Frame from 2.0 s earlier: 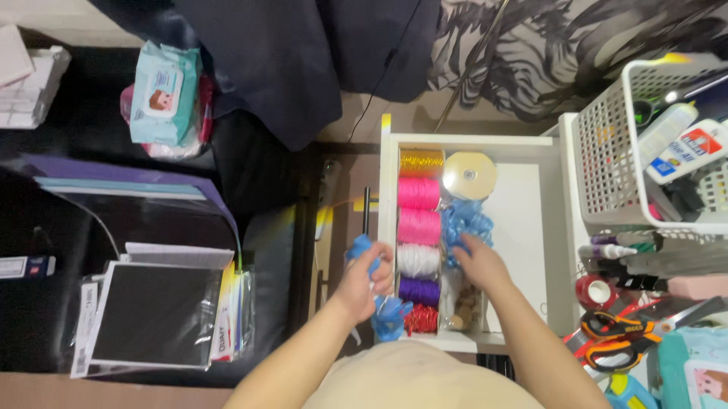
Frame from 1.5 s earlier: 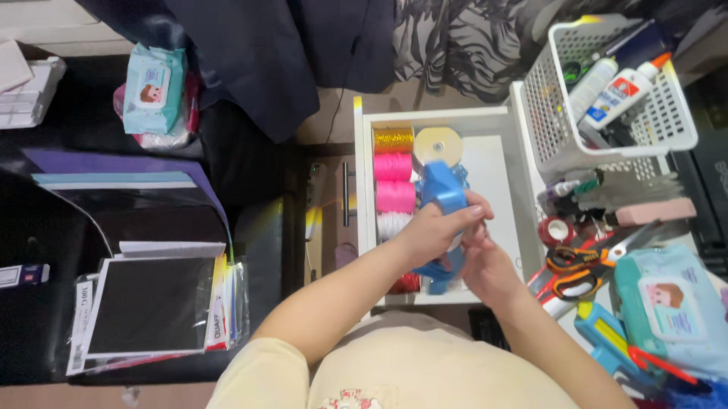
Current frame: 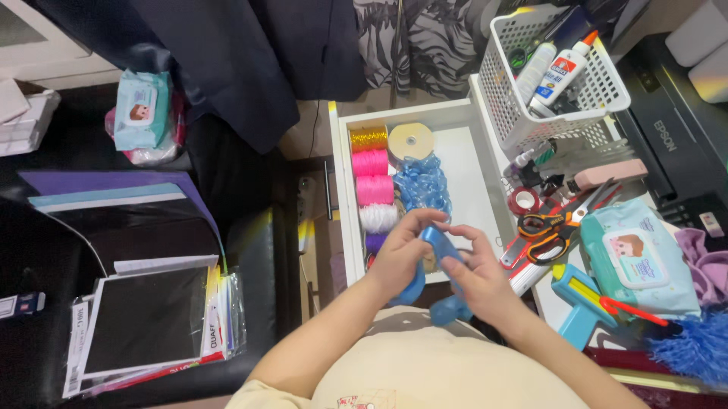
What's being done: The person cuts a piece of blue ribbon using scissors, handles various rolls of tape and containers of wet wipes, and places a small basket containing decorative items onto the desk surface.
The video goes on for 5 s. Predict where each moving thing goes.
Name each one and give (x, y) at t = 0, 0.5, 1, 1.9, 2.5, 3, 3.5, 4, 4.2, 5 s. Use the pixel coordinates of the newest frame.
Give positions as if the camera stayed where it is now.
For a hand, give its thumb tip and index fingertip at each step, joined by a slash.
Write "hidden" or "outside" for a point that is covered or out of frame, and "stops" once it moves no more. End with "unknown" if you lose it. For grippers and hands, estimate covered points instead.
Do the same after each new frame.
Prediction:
blue satin ribbon bundle: (438, 259) (403, 250) (413, 200) (407, 189) stops
orange and black scissors: (557, 229) (557, 229) (557, 229) (557, 229) (557, 229) (558, 224) (618, 270) (669, 342) (644, 350) (645, 350)
teal wet wipes pack: (639, 259) (639, 259) (639, 259) (639, 259) (639, 259) (639, 259) (639, 259) (639, 259) (639, 259) (635, 225)
bunch of metal rulers in red sleeves: (532, 252) (532, 252) (532, 252) (532, 252) (532, 252) (532, 252) (532, 252) (541, 240) (535, 237) (489, 224)
left hand: (425, 251)/(441, 216) (400, 213)/(395, 188) (402, 165)/(403, 155) (415, 235)/(421, 209) (406, 283)/(411, 267) (382, 287)/(388, 272) (436, 283)/(444, 271) (534, 271)/(522, 266) (524, 274)/(516, 266) (434, 277)/(443, 269)
right hand: (445, 259)/(448, 232) (411, 240)/(404, 226) (416, 198)/(414, 195) (416, 274)/(415, 265) (557, 254)/(565, 245) (526, 238)/(556, 222) (576, 273)/(608, 258) (620, 327)/(669, 327) (623, 348)/(662, 345) (632, 263)/(654, 261)

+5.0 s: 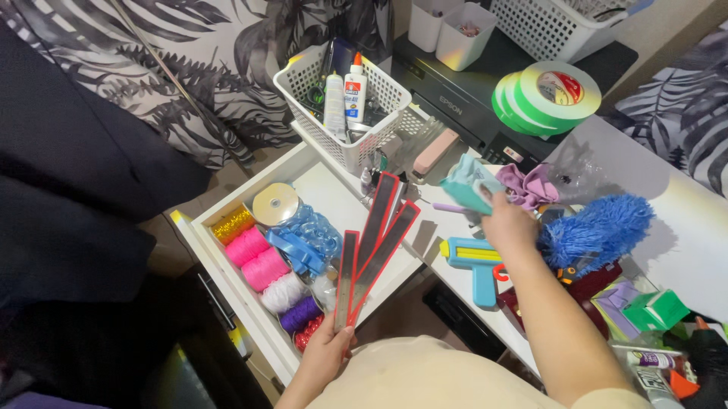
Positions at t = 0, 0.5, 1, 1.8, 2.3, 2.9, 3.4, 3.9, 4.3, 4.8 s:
teal wet wipes pack: (473, 184) (630, 202) (626, 229) stops
bunch of metal rulers in red sleeves: (371, 250) (391, 266) (370, 271) (372, 323) (319, 322) (305, 339) (283, 339) (280, 329) (311, 328) (299, 315)
left hand: (350, 329)/(356, 314) (372, 326)/(376, 321) (363, 330)/(369, 313) (346, 392)/(350, 377) (291, 332)/(289, 310) (277, 324)/(283, 312) (267, 334)/(280, 318) (254, 274)/(271, 271) (294, 320)/(315, 319) (267, 313)/(273, 319)
right hand: (487, 215)/(500, 206) (588, 211)/(605, 205) (409, 334)/(416, 323) (368, 358)/(344, 341) (321, 349)/(324, 330) (331, 291)/(324, 295) (276, 308)/(272, 307) (278, 322)/(275, 318) (311, 339)/(307, 311) (296, 356)/(301, 327)

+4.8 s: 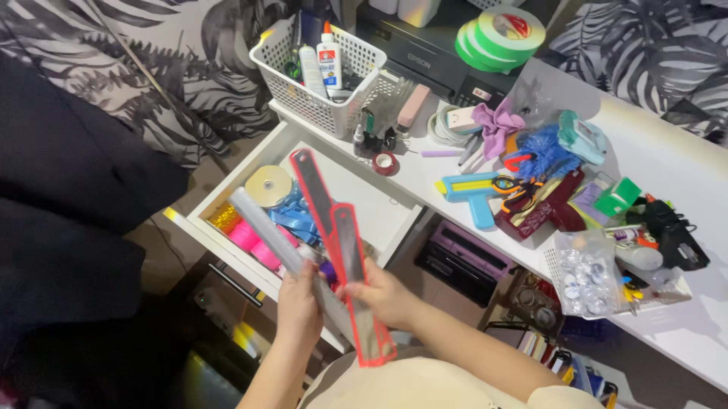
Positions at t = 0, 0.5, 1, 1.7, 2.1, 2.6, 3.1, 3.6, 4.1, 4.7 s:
bunch of metal rulers in red sleeves: (336, 256) (303, 269) (281, 265) (291, 249) (339, 250) (368, 237) (412, 201) (404, 181) (395, 182) (405, 175)
left hand: (306, 261)/(311, 267) (297, 269)/(302, 273) (292, 257)/(295, 254) (330, 293)/(333, 292) (355, 322)/(360, 329) (360, 317)/(364, 313) (328, 317)/(329, 311) (343, 309)/(344, 303) (341, 306)/(347, 300) (377, 322)/(381, 288)
right hand: (347, 285)/(341, 264) (318, 297)/(309, 277) (307, 323)/(299, 305) (328, 288)/(323, 306) (344, 285)/(340, 291) (358, 284)/(355, 281) (405, 219)/(405, 215) (400, 188)/(415, 167) (395, 174)/(404, 152) (423, 391)/(426, 382)

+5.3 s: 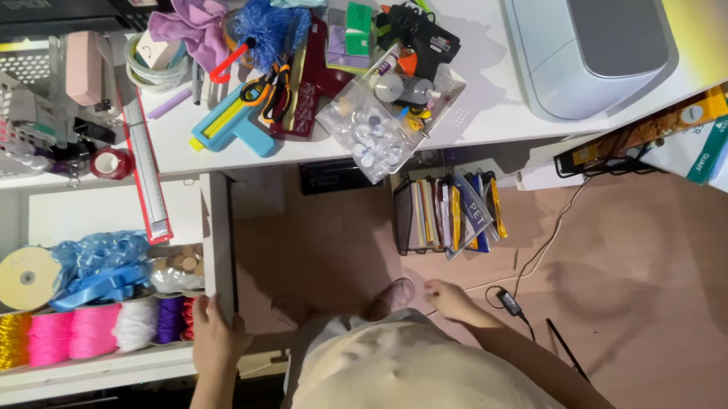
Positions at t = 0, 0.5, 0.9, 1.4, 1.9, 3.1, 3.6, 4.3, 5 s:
small beige basket of ribbons and tape: (319, 195) (319, 195) (319, 195) (319, 195) (319, 195) (319, 195) (319, 195) (319, 195) (406, 238)
left hand: (235, 320)/(215, 294) (224, 285)/(212, 288) (222, 287)/(211, 288) (221, 288)/(212, 290) (222, 287)/(212, 291) (220, 287)/(211, 292) (227, 289)/(208, 277) (300, 265)/(300, 249) (380, 238)/(390, 227)
right hand: (426, 298)/(424, 287) (418, 303)/(418, 295) (398, 313)/(398, 300) (373, 303)/(377, 288) (395, 300)/(395, 287) (398, 250)/(402, 244) (409, 288)/(410, 292) (450, 341)/(450, 341) (407, 281)/(408, 279)

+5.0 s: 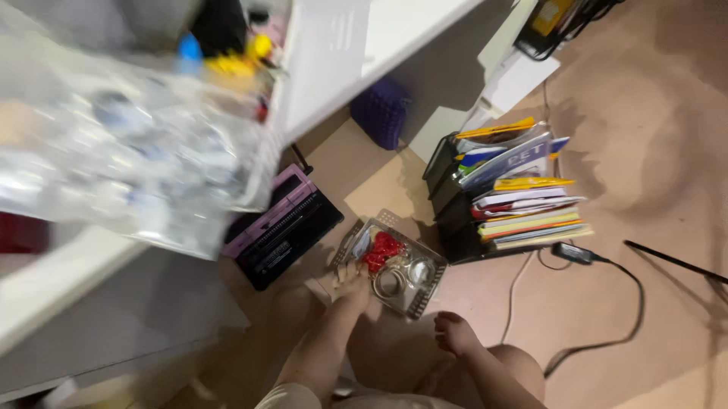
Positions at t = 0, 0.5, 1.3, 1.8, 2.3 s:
small beige basket of ribbons and tape: (390, 267) (385, 268) (471, 246) (505, 240) outside
left hand: (362, 287)/(365, 264) (364, 287)/(360, 259) (389, 257)/(396, 234) (360, 373)/(343, 305) unknown
right hand: (434, 319)/(433, 315) (402, 290)/(399, 299) unknown

